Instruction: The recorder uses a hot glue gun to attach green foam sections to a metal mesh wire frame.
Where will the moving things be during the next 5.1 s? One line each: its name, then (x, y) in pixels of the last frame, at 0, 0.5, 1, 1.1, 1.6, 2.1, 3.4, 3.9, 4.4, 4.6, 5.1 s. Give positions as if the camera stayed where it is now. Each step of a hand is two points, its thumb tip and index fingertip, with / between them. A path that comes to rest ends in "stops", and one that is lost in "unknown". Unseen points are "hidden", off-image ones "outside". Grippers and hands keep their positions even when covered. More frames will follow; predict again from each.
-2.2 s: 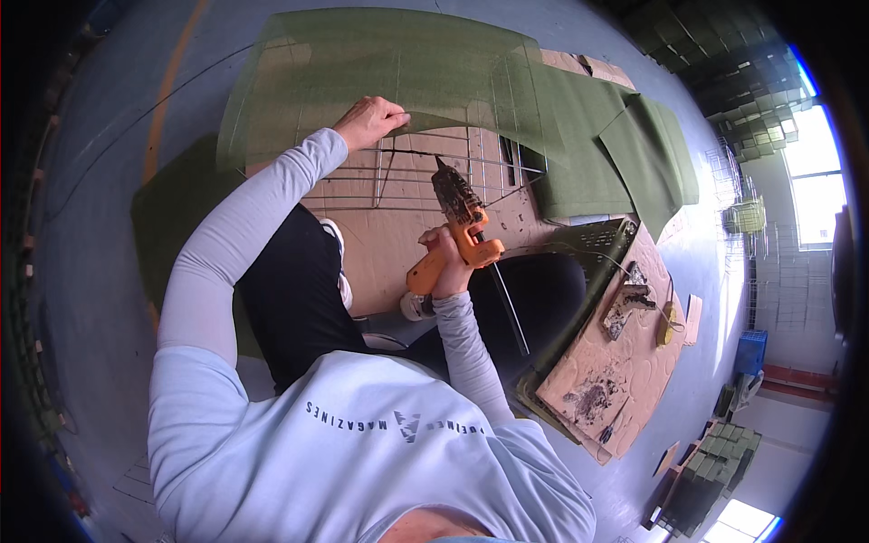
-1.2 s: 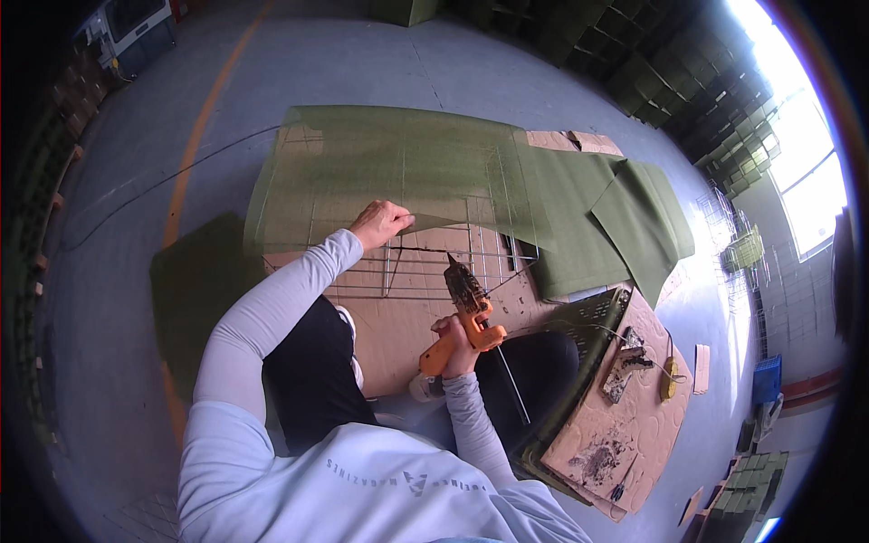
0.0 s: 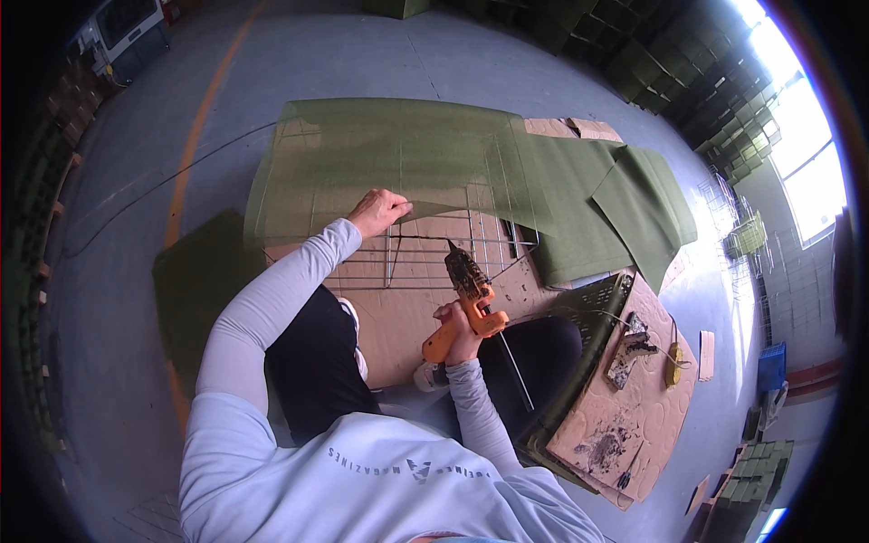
orange hot glue gun: (472, 303) (473, 300) (473, 299) (475, 299) (477, 298) (483, 299) (495, 301) (505, 300) (582, 254) (590, 251) (581, 286)
right hand: (455, 306)/(454, 304) (455, 304)/(454, 302) (456, 302)/(452, 303) (457, 302)/(453, 303) (459, 302)/(455, 302) (466, 301)/(460, 303) (479, 300)/(472, 300) (490, 299)/(483, 298) (578, 250)/(572, 258) (580, 255)/(577, 259) (571, 289)/(568, 287)

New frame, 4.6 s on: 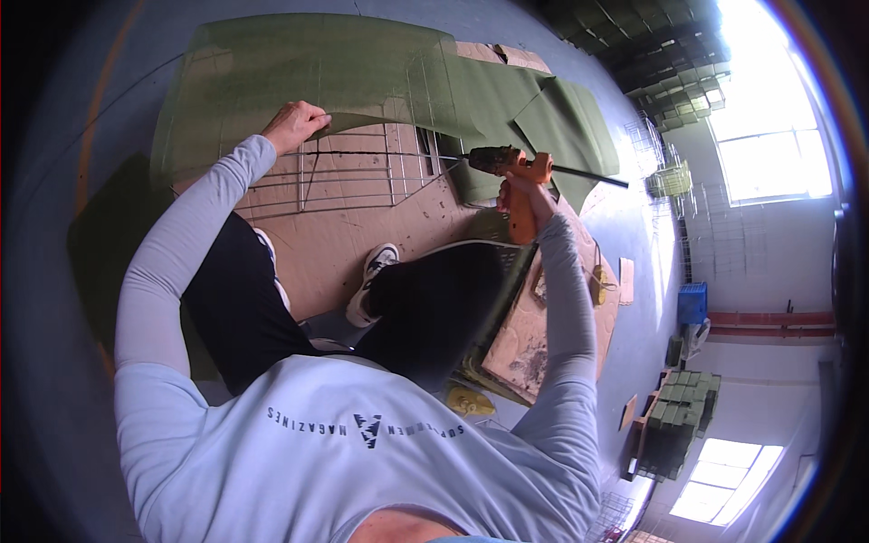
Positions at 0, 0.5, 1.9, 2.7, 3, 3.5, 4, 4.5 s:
orange hot glue gun: (519, 172) (508, 206) (503, 210) (498, 214) (495, 211) (491, 214) (485, 215) (470, 214)
right hand: (509, 176)/(505, 179) (498, 209)/(494, 207) (492, 211)/(485, 211) (488, 216)/(481, 217) (484, 212)/(478, 213) (479, 215)/(473, 217) (475, 217)/(467, 218) (461, 217)/(453, 220)

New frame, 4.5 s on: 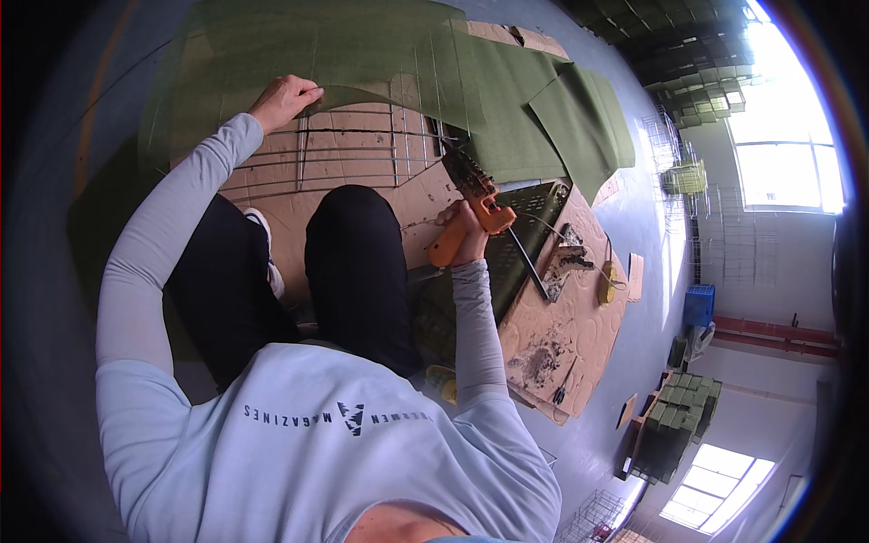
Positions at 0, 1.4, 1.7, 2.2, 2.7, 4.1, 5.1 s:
orange hot glue gun: (475, 201) (468, 201) (463, 200) (475, 211) (454, 202) (488, 210) (444, 198)
right hand: (465, 203)/(456, 206) (455, 201)/(444, 203) (450, 202)/(438, 207) (460, 208)/(449, 213) (443, 201)/(431, 205) (476, 203)/(463, 206) (426, 203)/(420, 207)

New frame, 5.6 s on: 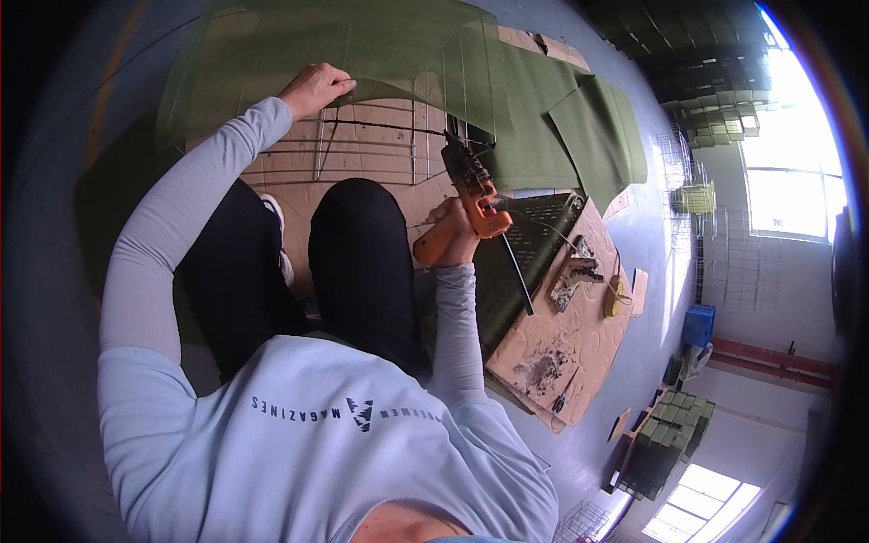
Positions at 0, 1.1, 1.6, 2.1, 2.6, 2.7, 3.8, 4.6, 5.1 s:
orange hot glue gun: (472, 201) (412, 177) (407, 175) (446, 195) (527, 245) (504, 228) (485, 211) (572, 312) (571, 305)
translucent green mesh sheet: (342, 39) (336, 49) (334, 49) (341, 41) (354, 40) (354, 40) (351, 39) (377, 35) (369, 41)
left hand: (353, 82)/(334, 92) (356, 84)/(340, 91) (355, 87)/(343, 91) (352, 86)/(338, 90) (350, 86)/(340, 90) (349, 86)/(339, 90) (346, 85)/(334, 90) (340, 84)/(334, 87) (339, 99)/(338, 94)
right hand: (454, 202)/(447, 205) (395, 200)/(396, 193) (395, 194)/(395, 195) (428, 206)/(427, 208) (516, 243)/(512, 232) (492, 226)/(487, 217) (469, 210)/(463, 204) (576, 304)/(567, 288) (582, 304)/(557, 300)

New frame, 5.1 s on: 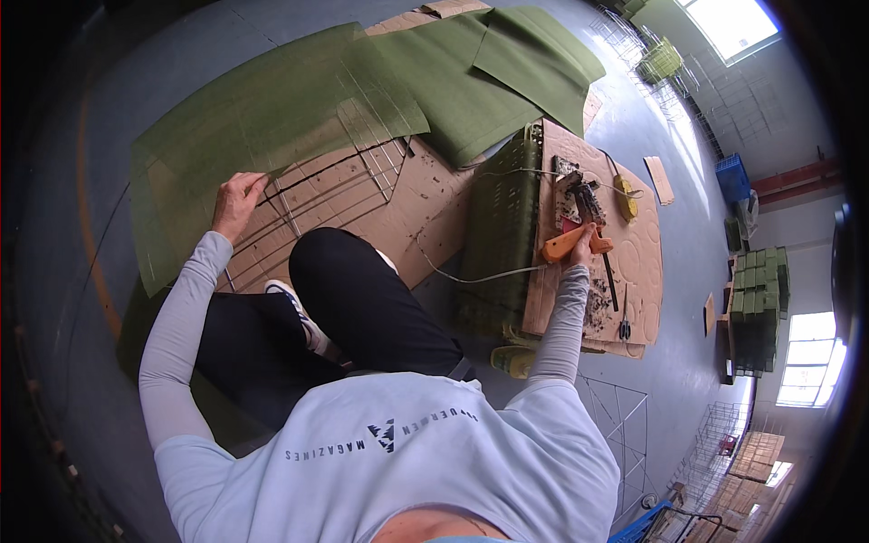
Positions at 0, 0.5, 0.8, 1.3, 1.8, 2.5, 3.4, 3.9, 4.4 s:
translucent green mesh sheet: (255, 122) (256, 122) (260, 125) (258, 129) (258, 133) (253, 136) stops
left hand: (263, 180)/(262, 176) (267, 188)/(268, 181) (270, 198)/(272, 188) (265, 206)/(272, 196) unknown
right hand: (594, 224)/(573, 232) (467, 167)/(464, 177) (427, 130)/(424, 139) (427, 134)/(425, 140) (429, 135)/(426, 141) (430, 137)/(427, 142) (431, 129)/(430, 132) (432, 132)/(430, 136) (381, 163)/(404, 119)

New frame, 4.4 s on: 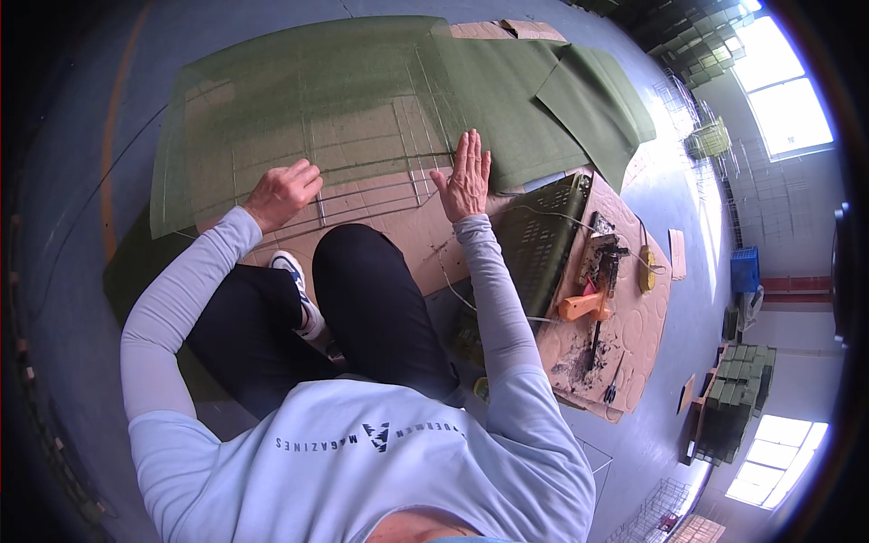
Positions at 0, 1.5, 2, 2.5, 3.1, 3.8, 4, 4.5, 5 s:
left hand: (308, 189)/(310, 186) (316, 185)/(319, 144) (317, 187)/(320, 146) (319, 187)/(320, 147) (325, 192)/(323, 152) (327, 182)/(325, 144) (324, 185)/(323, 147) (326, 182)/(325, 145) (330, 180)/(325, 141)
right hand: (431, 172)/(467, 136) (365, 165)/(386, 118) (407, 162)/(431, 117) (419, 156)/(442, 113) (355, 186)/(367, 130) unknown

